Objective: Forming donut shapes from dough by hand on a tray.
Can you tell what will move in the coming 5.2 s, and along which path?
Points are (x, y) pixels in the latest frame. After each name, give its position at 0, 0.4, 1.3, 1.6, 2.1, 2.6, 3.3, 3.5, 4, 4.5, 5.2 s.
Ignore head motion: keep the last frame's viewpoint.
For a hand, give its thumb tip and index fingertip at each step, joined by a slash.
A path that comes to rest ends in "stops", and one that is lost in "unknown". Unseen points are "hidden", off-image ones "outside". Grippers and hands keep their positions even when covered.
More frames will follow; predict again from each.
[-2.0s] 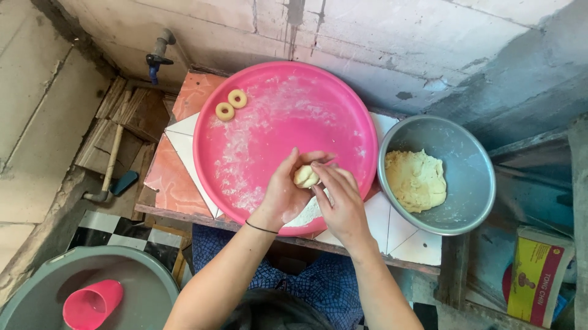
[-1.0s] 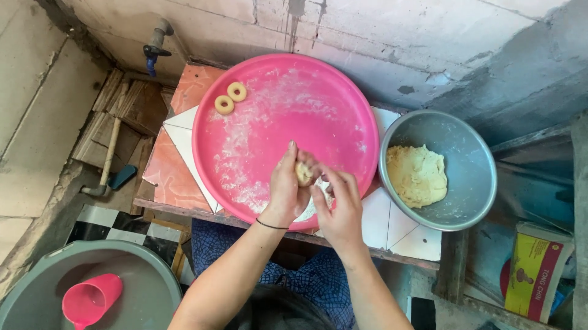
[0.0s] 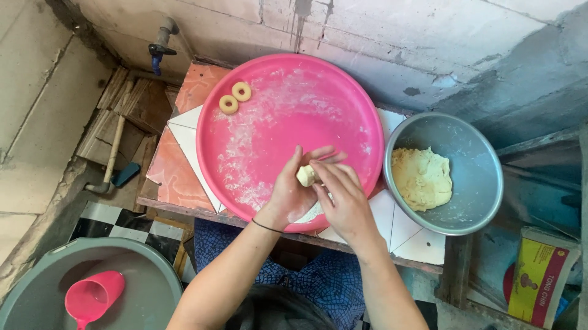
left hand: (296, 146)/(331, 145) (292, 139)/(297, 165) (296, 149)/(328, 144) (294, 148)/(313, 152) (293, 150)/(323, 140) (308, 157)/(327, 143) (308, 149)/(335, 141) (313, 142)/(333, 144) (296, 144)/(327, 148) (330, 156)/(363, 146) (311, 170)/(341, 159)
right hand: (314, 184)/(311, 161) (320, 183)/(320, 165) (319, 183)/(318, 170) (337, 187)/(335, 176) (319, 186)/(321, 169) (322, 182)/(325, 168) (313, 183)/(318, 160) (322, 183)/(320, 163) (318, 190)/(313, 186) (309, 183)/(308, 144) (290, 213)/(295, 168)

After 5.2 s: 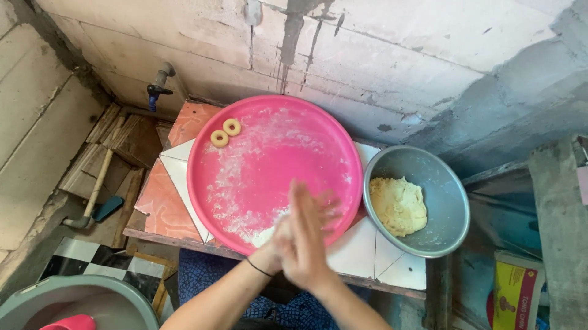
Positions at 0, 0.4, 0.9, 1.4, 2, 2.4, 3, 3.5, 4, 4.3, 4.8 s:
small pale dough ball: hidden (289, 241) (296, 234) (303, 228) (297, 229) (293, 233) (286, 241) (292, 236) (297, 235) (299, 234) hidden
left hand: (301, 196)/(328, 186) (284, 185)/(312, 176) (308, 201)/(325, 189) (308, 211)/(329, 214) (305, 210)/(314, 187) (283, 178)/(310, 171) (277, 172)/(302, 162) (297, 194)/(321, 184) (277, 189)/(305, 178) (302, 215)/(322, 212) (285, 178)/(304, 173)
right hand: (281, 236)/(287, 194) (282, 246)/(286, 194) (278, 238)/(293, 193) (305, 204)/(316, 165) (292, 217)/(303, 175) (272, 245)/(277, 195) (274, 235)/(279, 183) (281, 237)/(292, 189) (290, 211)/(298, 170) (307, 208)/(314, 167) (285, 213)/(290, 177)

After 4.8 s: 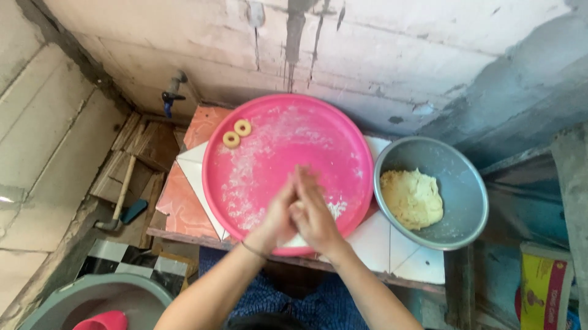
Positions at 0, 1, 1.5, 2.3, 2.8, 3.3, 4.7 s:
left hand: (289, 173)/(309, 168) (312, 203)/(315, 176) (309, 209)/(323, 191) (284, 178)/(308, 166) (308, 206)/(320, 186) (297, 194)/(318, 183) (293, 182)/(314, 171)
right hand: (291, 207)/(295, 171) (297, 203)/(301, 162) (304, 202)/(306, 163) (281, 227)/(283, 186) (284, 222)/(295, 179) (296, 199)/(302, 167) (283, 223)/(293, 182)

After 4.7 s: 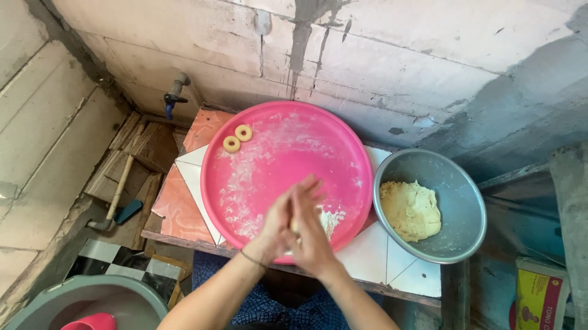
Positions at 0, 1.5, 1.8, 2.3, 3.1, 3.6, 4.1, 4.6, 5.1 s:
left hand: (295, 186)/(315, 176) (286, 182)/(312, 176) (282, 189)/(296, 172) (303, 198)/(318, 183) (289, 183)/(312, 176) (287, 183)/(324, 184) (300, 202)/(326, 202) (283, 177)/(311, 169) (313, 207)/(334, 213)
right hand: (284, 227)/(295, 186) (265, 240)/(272, 196) (261, 236)/(269, 192) (285, 209)/(297, 170) (288, 207)/(298, 172) (278, 224)/(275, 192) (306, 203)/(302, 174) (277, 227)/(273, 198) (307, 192)/(309, 165)

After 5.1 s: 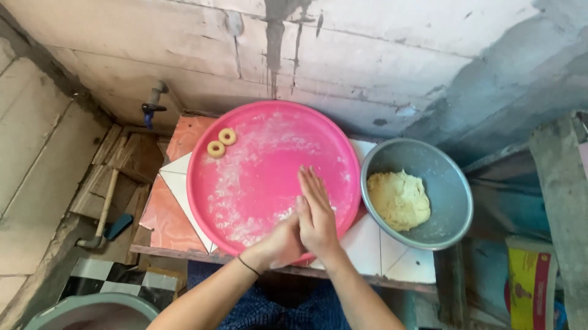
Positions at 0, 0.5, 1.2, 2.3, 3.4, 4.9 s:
small pale dough ball: hidden hidden (285, 227) hidden hidden (309, 210)
left hand: (306, 211)/(327, 215) (294, 189)/(320, 177) (274, 190)/(297, 176) (303, 202)/(325, 196) (289, 197)/(306, 193) (296, 206)/(309, 191)
right hand: (298, 197)/(298, 171) (282, 242)/(280, 212) (284, 224)/(280, 192) (289, 212)/(286, 182) (287, 209)/(288, 182) (322, 215)/(322, 202)

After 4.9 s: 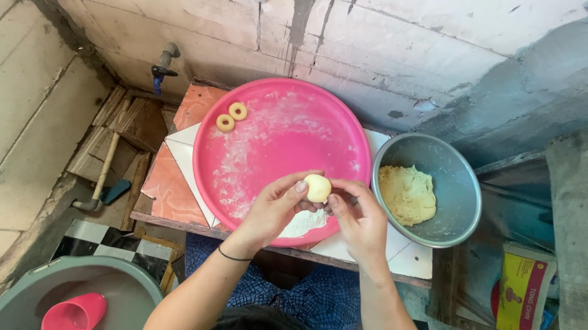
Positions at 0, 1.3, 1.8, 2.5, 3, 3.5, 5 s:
small pale dough ball: (317, 188) (300, 202) (296, 188) (296, 164) (305, 161) (305, 168) (292, 185)
left hand: (304, 182)/(317, 168) (287, 197)/(304, 174) (281, 183)/(302, 163) (286, 165)/(301, 147) (300, 165)/(305, 142) (301, 172)/(305, 148) (297, 161)/(303, 147)
right hand: (331, 194)/(331, 181) (311, 205)/(311, 201) (306, 186)/(305, 186) (304, 174)/(309, 164) (311, 167)/(311, 169) (309, 174)/(311, 175) (294, 200)/(297, 176)

